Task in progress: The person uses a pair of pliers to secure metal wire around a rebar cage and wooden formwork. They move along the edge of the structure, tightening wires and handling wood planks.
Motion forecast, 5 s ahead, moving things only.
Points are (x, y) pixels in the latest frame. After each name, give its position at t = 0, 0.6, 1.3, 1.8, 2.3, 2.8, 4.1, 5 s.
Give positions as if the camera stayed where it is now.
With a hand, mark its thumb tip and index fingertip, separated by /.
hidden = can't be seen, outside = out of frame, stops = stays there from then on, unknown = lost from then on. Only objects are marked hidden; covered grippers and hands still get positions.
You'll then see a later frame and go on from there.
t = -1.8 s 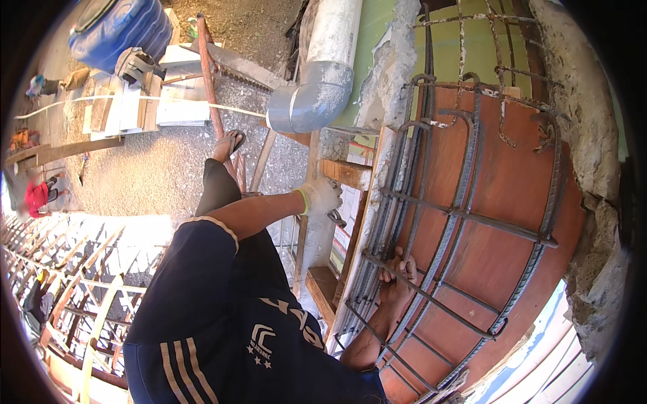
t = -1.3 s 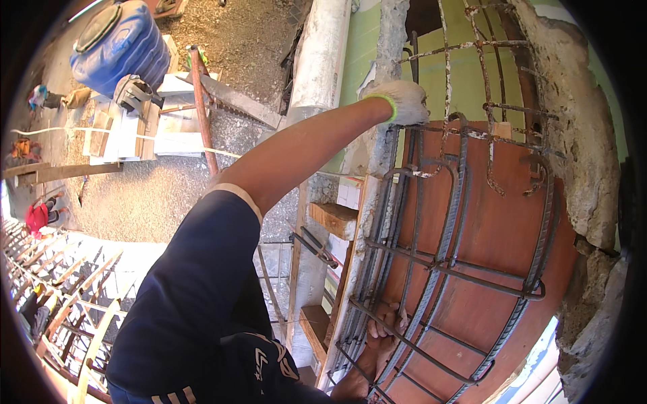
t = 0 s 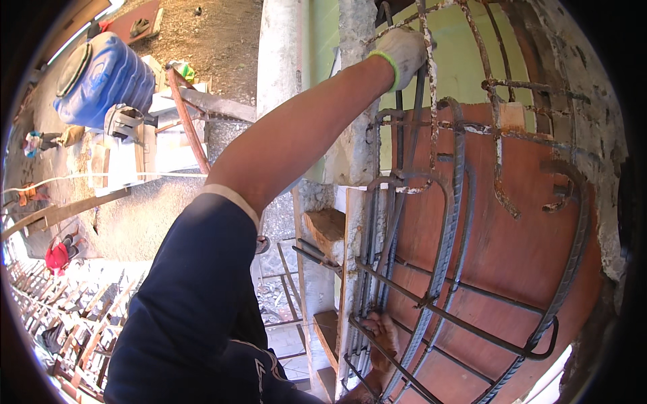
short hooked rebar piece: (412, 136) (410, 101) (409, 91) (422, 80) (429, 79) (432, 51) (336, 120) (180, 256)
left hand: (421, 71)/(427, 64) (424, 71)/(425, 68) (416, 57)/(416, 58) (457, 50)/(456, 50) (434, 42)/(430, 42) (429, 45)/(426, 47) (415, 95)/(417, 86) (179, 315)/(175, 316)
right hand: (392, 332)/(383, 327) (393, 374)/(383, 376) (393, 371)/(383, 377) (391, 373)/(384, 377) (391, 373)/(386, 376) (389, 375)/(383, 378) (400, 361)/(387, 363) (403, 346)/(386, 359)

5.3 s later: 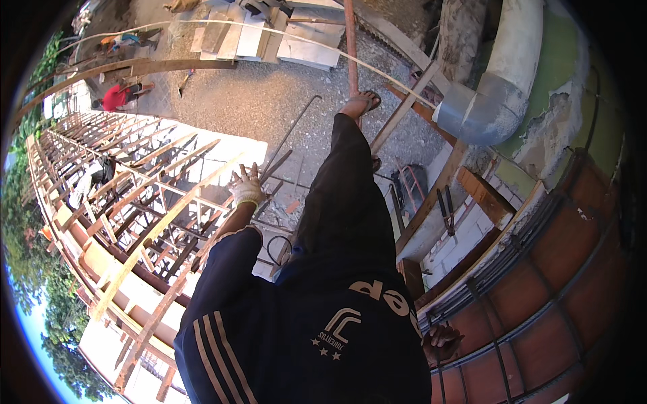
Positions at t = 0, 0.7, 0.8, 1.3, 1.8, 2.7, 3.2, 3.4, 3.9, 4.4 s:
left hand: (263, 189)/(255, 167) (392, 128)/(387, 116) (438, 146)/(436, 130) (488, 288)/(499, 277) (495, 264)/(503, 259) (493, 266)/(497, 261) (486, 288)/(501, 272) (480, 286)/(493, 270) (488, 274)/(504, 262) (512, 256)/(519, 251)
right hand: (464, 334)/(446, 340) (461, 337)/(444, 340) (461, 336)/(444, 339) (464, 336)/(455, 330) (466, 331)/(463, 322) (453, 300)/(464, 300) (455, 310)/(457, 309) (457, 310)/(457, 312) (452, 302)/(455, 302) (454, 299)/(450, 295)

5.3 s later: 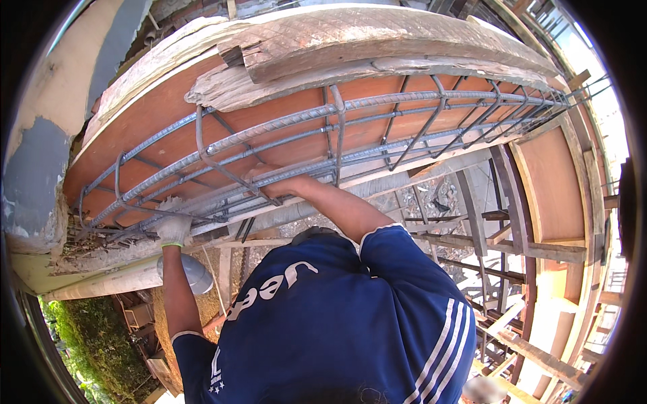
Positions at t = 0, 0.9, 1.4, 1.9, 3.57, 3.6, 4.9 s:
long ribbed steel rebar: hidden hidden (231, 180) (238, 178) (245, 172) (247, 171) (230, 176)
left hand: (187, 208)/(179, 203) (204, 204)/(196, 199) (201, 198)/(194, 192) (208, 197)/(194, 185) (188, 185)/(199, 183) (188, 185)/(198, 182) (178, 186)/(192, 188)
right hand: (251, 188)/(251, 186) (262, 174)/(269, 175) (260, 177)/(263, 173) (274, 175)/(278, 166) (297, 155)/(298, 145) (296, 154)/(297, 144) (277, 159)/(282, 153)

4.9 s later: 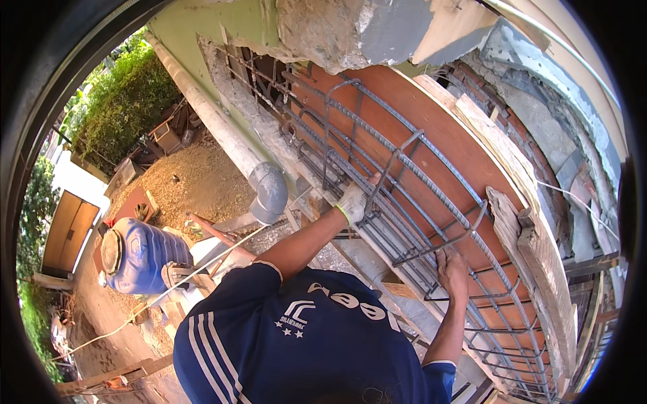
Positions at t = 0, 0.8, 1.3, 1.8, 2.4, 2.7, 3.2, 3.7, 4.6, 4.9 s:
long ribbed steel rebar: (406, 218) (419, 215) (416, 222) (404, 216) (409, 221) (409, 209) (408, 207) (423, 213) (437, 211) (447, 203)
left hand: (375, 171)/(376, 184) (392, 184)/(384, 193) (392, 188)/(393, 192) (367, 168)/(373, 181) (366, 183)/(372, 186) (353, 165)/(357, 167) (373, 167)/(374, 174) (385, 170)/(395, 172) (376, 195)/(370, 199) (390, 181)/(386, 177)
right hand: (437, 250)/(441, 251) (447, 251)/(449, 251) (438, 242)/(438, 253) (435, 243)/(435, 261) (438, 242)/(437, 258) (439, 240)/(444, 259) (447, 237)/(445, 259) (454, 237)/(452, 258) (464, 242)/(466, 252) (465, 241)/(467, 244)

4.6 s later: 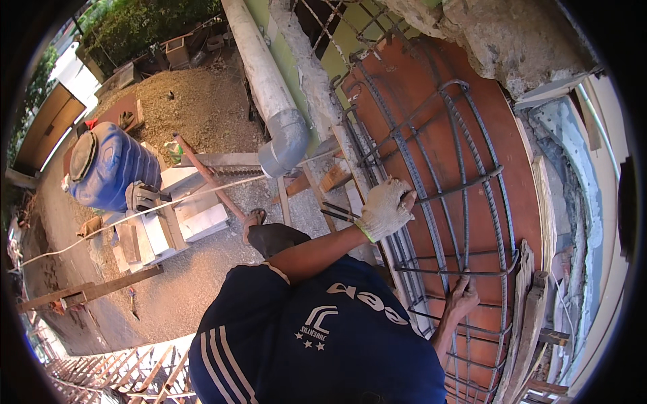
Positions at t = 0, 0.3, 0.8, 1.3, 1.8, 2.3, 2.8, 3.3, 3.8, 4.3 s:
long ribbed steel rebar: (452, 232) (465, 229) (467, 220) (469, 221) (467, 218) (459, 219) (452, 210) (462, 203) (472, 212) (483, 216)
left hand: (415, 196)/(407, 197) (448, 194)/(443, 187) (466, 153)/(450, 163) (466, 153)/(457, 163) (463, 167)/(456, 168) (457, 158)/(452, 157) (449, 143)/(443, 153) (466, 159)/(453, 174) (476, 160)/(458, 180) (479, 170)/(471, 185)
right hand: (467, 271)/(462, 280) (469, 271)/(467, 273) (469, 265)/(460, 278) (469, 269)/(464, 276) (465, 274)/(462, 285) (457, 271)/(456, 282) (454, 252)/(452, 265) (465, 236)/(462, 254) (470, 274)/(471, 275) (483, 259)/(488, 257)

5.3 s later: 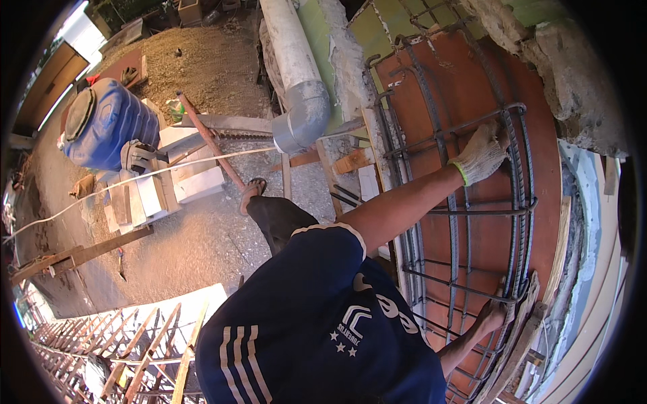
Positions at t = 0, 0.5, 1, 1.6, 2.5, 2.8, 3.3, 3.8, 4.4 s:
long ribbed steel rebar: (515, 222) (515, 226) (500, 231) (496, 214) (529, 211) (517, 226) (506, 218) (518, 209) (510, 171)
left hand: (509, 135)/(508, 142) (505, 126)/(502, 130) (505, 158)/(501, 153) (498, 116)/(497, 122) (516, 146)/(514, 149) (515, 130)/(511, 136) (505, 113)/(499, 120) (512, 119)/(504, 127) (506, 114)/(493, 127)
right hand: (505, 283)/(506, 291) (493, 298)/(504, 302) (495, 287)/(506, 290) (490, 302)/(504, 316) (498, 299)/(515, 310) (488, 307)/(510, 319) (470, 312)/(497, 320) (522, 241)/(535, 238) (515, 214)/(521, 217)

